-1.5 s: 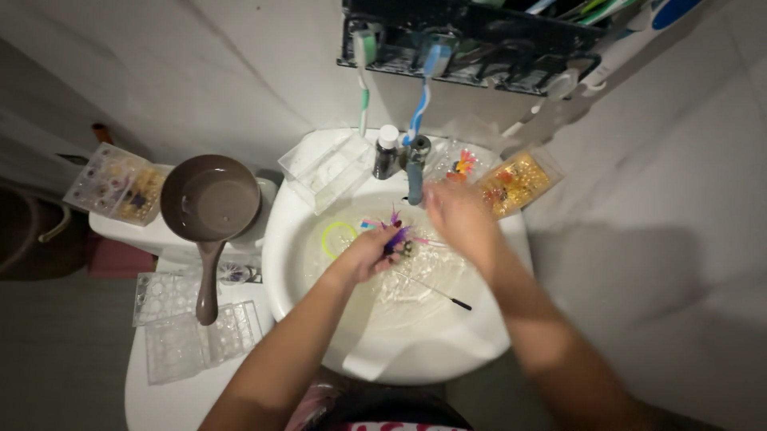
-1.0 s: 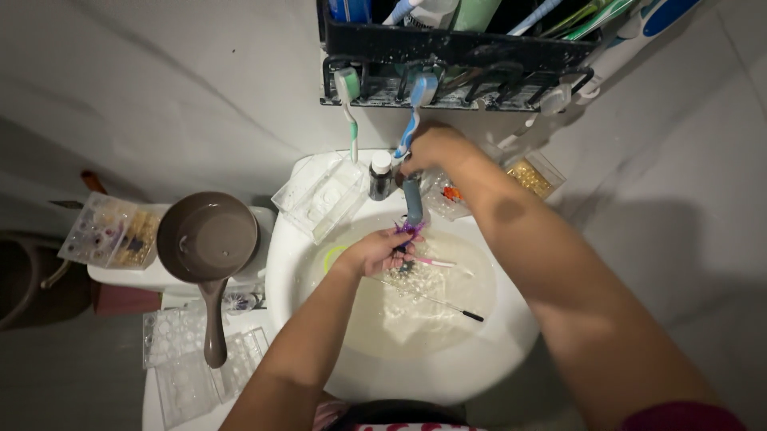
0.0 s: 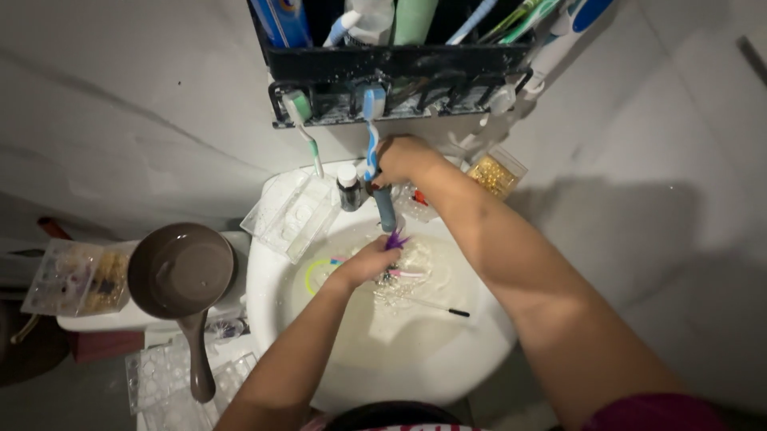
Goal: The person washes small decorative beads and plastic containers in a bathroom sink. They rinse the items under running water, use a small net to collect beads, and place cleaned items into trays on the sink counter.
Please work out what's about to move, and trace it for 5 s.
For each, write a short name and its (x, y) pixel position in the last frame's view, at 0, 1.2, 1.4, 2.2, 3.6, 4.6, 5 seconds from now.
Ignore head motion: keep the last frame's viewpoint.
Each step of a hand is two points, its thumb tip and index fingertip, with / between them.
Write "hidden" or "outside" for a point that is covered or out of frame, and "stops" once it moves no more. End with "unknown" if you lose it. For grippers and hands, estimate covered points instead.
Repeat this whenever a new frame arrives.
purple spiky plastic plant: (394, 242) (295, 219) (294, 219) (292, 221) (305, 209) stops
small pink and blue plastic plant: hidden (362, 286) (362, 286) (362, 286) (363, 283) (384, 250) (386, 247)
left hand: (396, 253)/(398, 247) (260, 267)/(243, 230) (265, 269)/(255, 241) (260, 268)/(251, 235) (352, 292)/(354, 283) (385, 246)/(392, 240) (378, 232)/(394, 236)
right hand: (380, 186)/(387, 169) (296, 206)/(292, 202) (298, 209)/(293, 205) (293, 206)/(286, 204) (368, 290)/(367, 276) (389, 184)/(388, 181) (377, 189)/(386, 171)

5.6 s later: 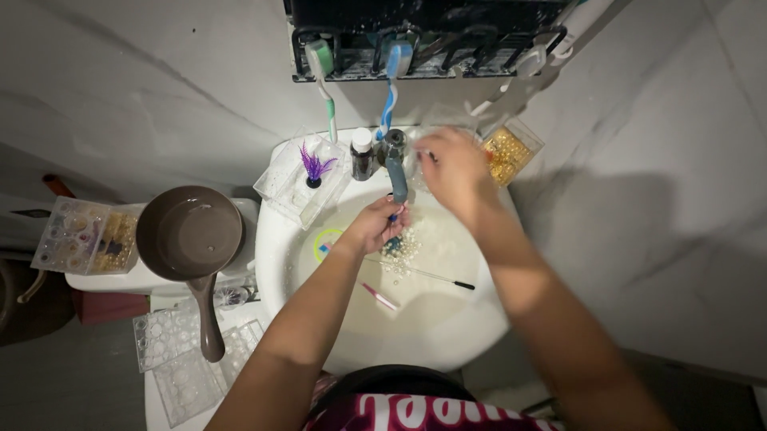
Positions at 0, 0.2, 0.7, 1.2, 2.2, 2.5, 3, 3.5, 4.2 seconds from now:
small pink and blue plastic plant: (395, 215) (398, 213) (391, 214) (399, 225) (398, 217) (394, 212) (392, 217) (380, 224) (298, 174)
pink and white toothbrush: (369, 290) (369, 290) (423, 287) (427, 243) (363, 267) stops
left hand: (399, 206)/(403, 204) (396, 202)/(411, 207) (385, 198)/(401, 207) (392, 205)/(405, 215) (401, 211)/(408, 211) (398, 210)/(403, 207) (398, 224)/(401, 217) (386, 233)/(391, 220) (303, 184)/(308, 176)
right hand: (429, 158)/(425, 148) (396, 269)/(394, 258) (443, 304)/(439, 295) (448, 264)/(432, 243) (414, 183)/(399, 167) (408, 161)/(403, 144) (404, 145)/(404, 142) (399, 145)/(405, 138) (397, 168)/(405, 154)

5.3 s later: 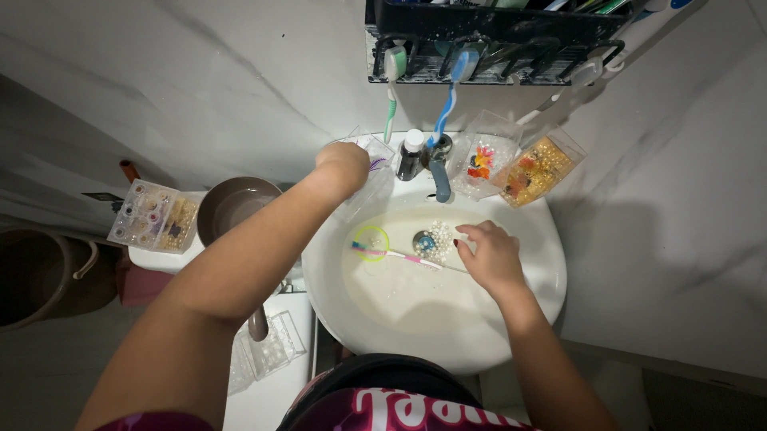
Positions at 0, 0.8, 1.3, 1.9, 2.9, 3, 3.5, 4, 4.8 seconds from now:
purple spiky plastic plant: (376, 164) (376, 164) (355, 157) (369, 172) (451, 213) (452, 217) (462, 214) (460, 168) (463, 127)
left hand: (348, 180)/(354, 172) (318, 170)/(322, 158) (318, 175)/(322, 166) (376, 189)/(372, 173) (450, 226)/(448, 209) (448, 229)/(449, 212) (438, 235)/(438, 208) (323, 167)/(324, 153) (318, 193)/(322, 179)
right hand: (459, 244)/(458, 233) (372, 163)/(370, 154) (379, 153)/(373, 154) (389, 172)/(386, 164) (531, 263)/(540, 245) (508, 232)/(505, 210) (488, 216)/(484, 209) (478, 175)/(471, 170) (472, 140)/(465, 126)

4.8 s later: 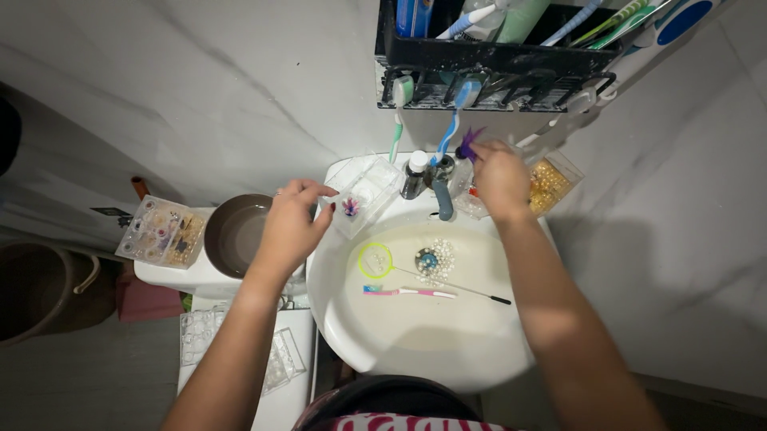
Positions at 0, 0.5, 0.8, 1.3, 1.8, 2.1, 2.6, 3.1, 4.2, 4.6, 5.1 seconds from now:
small green-rimmed net with wire handle: (376, 260) (376, 260) (376, 260) (376, 260) (376, 260) (394, 276) (419, 262) (437, 265) (438, 255) (415, 258) (383, 262)
bunch of white pearl beads: (437, 260) (437, 260) (437, 260) (436, 265) (439, 267) (463, 270) (479, 263) (449, 260) (435, 257) (411, 260) (379, 267)
left hand: (330, 208)/(334, 195) (361, 253)/(371, 241) (393, 277)/(403, 273) (399, 278)/(406, 275) (366, 265)/(364, 251) (377, 262)/(375, 254) (406, 250)/(411, 249) (423, 253)/(439, 249) (422, 233)/(441, 239) (398, 236)/(418, 240) (365, 242)/(386, 246)
right hand: (478, 160)/(471, 146) (483, 217)/(479, 209) (454, 269)/(449, 245) (425, 287)/(429, 254) (438, 274)/(439, 271) (451, 254)/(454, 264) (479, 246)/(477, 252) (457, 238)/(452, 237) (462, 252)/(467, 233) (436, 291)/(453, 252) (407, 276)/(424, 235)

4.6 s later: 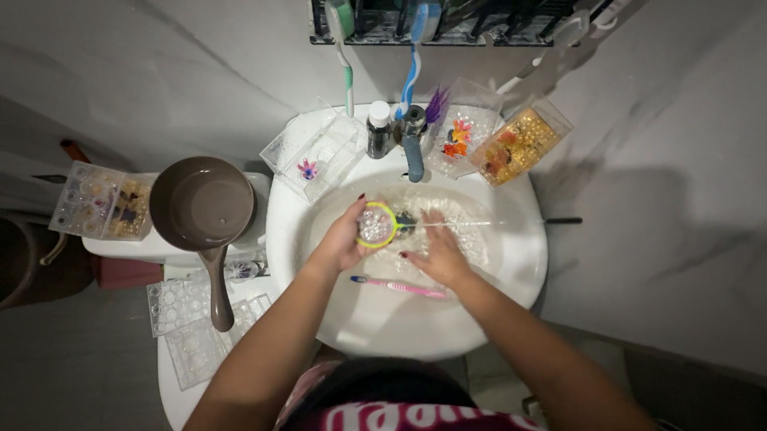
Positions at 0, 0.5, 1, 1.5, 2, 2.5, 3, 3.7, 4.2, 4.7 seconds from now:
small green-rimmed net with wire handle: (376, 225) (340, 232) (336, 231) (332, 228) (332, 227) (375, 227) (400, 231) (401, 230) (385, 233) (349, 183)
bunch of white pearl beads: (376, 226) (340, 235) (337, 236) (334, 235) (334, 232) (375, 230) (401, 232) (402, 231) (390, 236) (360, 181)
left hand: (361, 200)/(384, 204) (323, 208)/(348, 212) (322, 208)/(345, 213) (319, 207)/(341, 211) (318, 204)/(342, 210) (361, 204)/(384, 207) (388, 203)/(410, 210) (386, 203)/(411, 206) (390, 221)/(399, 207) (325, 158)/(360, 145)
right hand: (406, 256)/(424, 215) (376, 242)/(393, 198) (354, 223)/(378, 197) (357, 228)/(368, 202) (370, 250)/(370, 247) (410, 222)/(412, 236) (412, 199)/(399, 219) (425, 204)/(405, 200) (438, 240)/(431, 233) (438, 190)/(419, 178)

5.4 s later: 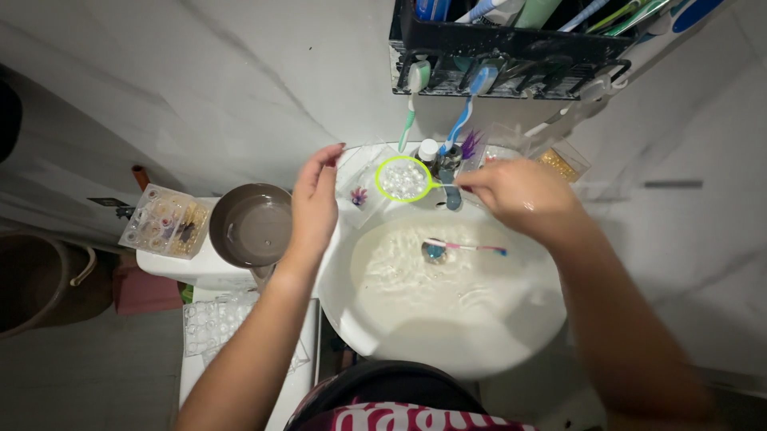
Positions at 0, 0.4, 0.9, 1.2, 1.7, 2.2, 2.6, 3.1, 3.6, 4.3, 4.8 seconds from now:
small green-rimmed net with wire handle: (404, 178) (385, 168) (376, 166) (375, 167) (378, 163) (382, 157) (386, 152) (406, 154) (462, 234) (478, 243) (494, 236)
bunch of white pearl beads: (404, 181) (386, 168) (377, 170) (377, 172) stops
left hand: (332, 168)/(341, 149) (332, 181)/(339, 159) (331, 184)/(336, 162) (332, 184)/(336, 162) (332, 185)/(336, 163) (331, 185)/(340, 164) (332, 185)/(341, 164) (343, 174)/(353, 157) (444, 212)/(464, 204) (462, 222)/(492, 215) (476, 214)/(501, 210)
right hand: (475, 189)/(459, 182) (426, 154)/(425, 156) (415, 156)/(414, 156) (415, 154)/(413, 153) (423, 155)/(419, 154) (438, 160)/(434, 161) (443, 161)/(433, 158) (467, 176)/(455, 167) (513, 280)/(500, 265) (479, 253)/(477, 238) (501, 236)/(496, 229)

